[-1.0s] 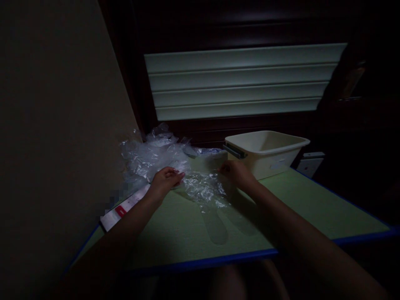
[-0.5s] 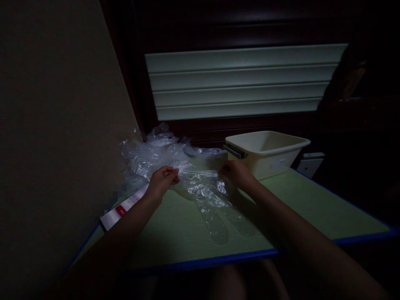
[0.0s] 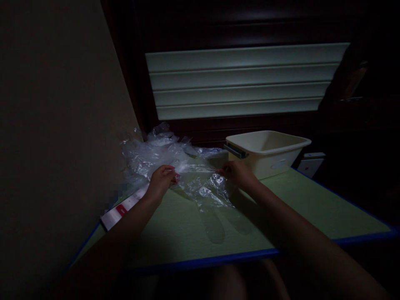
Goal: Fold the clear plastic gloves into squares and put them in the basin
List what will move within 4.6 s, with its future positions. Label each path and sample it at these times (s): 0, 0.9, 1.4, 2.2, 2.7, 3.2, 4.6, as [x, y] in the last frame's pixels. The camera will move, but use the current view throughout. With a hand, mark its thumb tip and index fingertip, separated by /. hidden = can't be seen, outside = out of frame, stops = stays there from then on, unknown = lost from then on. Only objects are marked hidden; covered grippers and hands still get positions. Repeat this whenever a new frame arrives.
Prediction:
clear plastic glove: [206, 188] [212, 207] [211, 194] [210, 189] [209, 193] [211, 194] [207, 196]
left hand: [175, 171]/[174, 170] [200, 197]/[202, 189] [196, 194]/[197, 189] [196, 191]/[195, 188] [197, 192]/[196, 186] [199, 198]/[195, 186] [188, 186]/[191, 184]
right hand: [219, 172]/[222, 171] [210, 195]/[212, 190] [218, 175]/[218, 171] [222, 166]/[222, 166] [215, 187]/[216, 183] [226, 188]/[224, 183] [211, 189]/[209, 191]

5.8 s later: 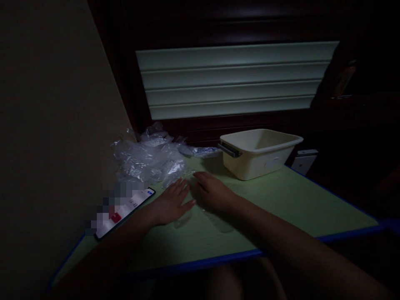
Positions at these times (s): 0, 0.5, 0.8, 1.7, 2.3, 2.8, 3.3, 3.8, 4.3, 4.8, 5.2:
left hand: [193, 204]/[190, 187] [192, 204]/[188, 188] [192, 205]/[188, 187] [195, 205]/[190, 186] [182, 199]/[189, 194] [174, 204]/[185, 210] [173, 206]/[186, 205] [186, 203]/[187, 207] [188, 198]/[187, 204] [187, 198]/[189, 198] [186, 205]/[192, 207]
right hand: [197, 185]/[192, 176] [207, 195]/[208, 181] [228, 193]/[228, 180] [204, 190]/[202, 177] [213, 188]/[210, 175] [200, 224]/[194, 222] [200, 214]/[198, 222] [200, 198]/[200, 201] [206, 199]/[204, 203] [210, 206]/[195, 202] [209, 209]/[201, 211]

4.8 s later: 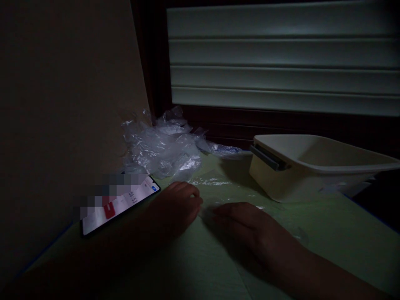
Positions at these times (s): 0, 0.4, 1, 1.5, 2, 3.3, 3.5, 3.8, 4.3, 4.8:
clear plastic glove: [219, 217] [219, 217] [219, 217] [220, 218] [221, 218] [223, 219] [224, 219] [225, 221] stops
left hand: [198, 209]/[200, 209] [194, 219]/[202, 222] [194, 222]/[199, 224] [193, 223]/[199, 226] [204, 237]/[210, 234] [208, 240]/[206, 234] [207, 244]/[207, 237] [208, 246]/[208, 241] [208, 245]/[208, 241] [211, 248]/[211, 241]
right hand: [230, 235]/[209, 223] [225, 233]/[213, 233] [222, 235]/[212, 233] [245, 224]/[238, 228] [228, 232]/[212, 216] [234, 220]/[226, 219] [232, 223]/[224, 223] [251, 260]/[241, 252] [249, 267]/[247, 278] [247, 261]/[242, 263]

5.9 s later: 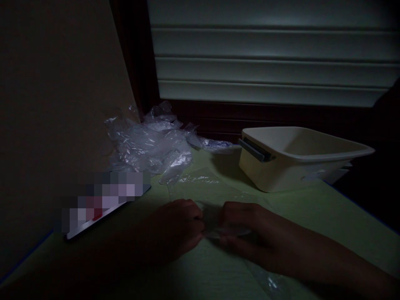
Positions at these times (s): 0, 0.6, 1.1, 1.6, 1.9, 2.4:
left hand: [201, 234]/[198, 238] [204, 242]/[202, 238] [204, 240]/[197, 239] [202, 242]/[198, 236] stops
right hand: [225, 241]/[223, 245] [225, 215]/[217, 192] [221, 238]/[198, 233] [223, 298]/[201, 220] [226, 286]/[211, 219] [228, 248]/[223, 205]

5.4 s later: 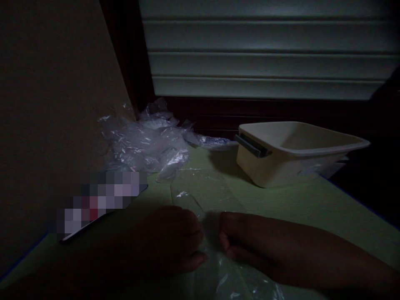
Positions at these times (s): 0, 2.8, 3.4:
left hand: [204, 252]/[193, 246] [204, 254]/[199, 242] [202, 244]/[194, 239]
right hand: [232, 252]/[230, 259] [218, 231]/[214, 236] [223, 234]/[214, 235]

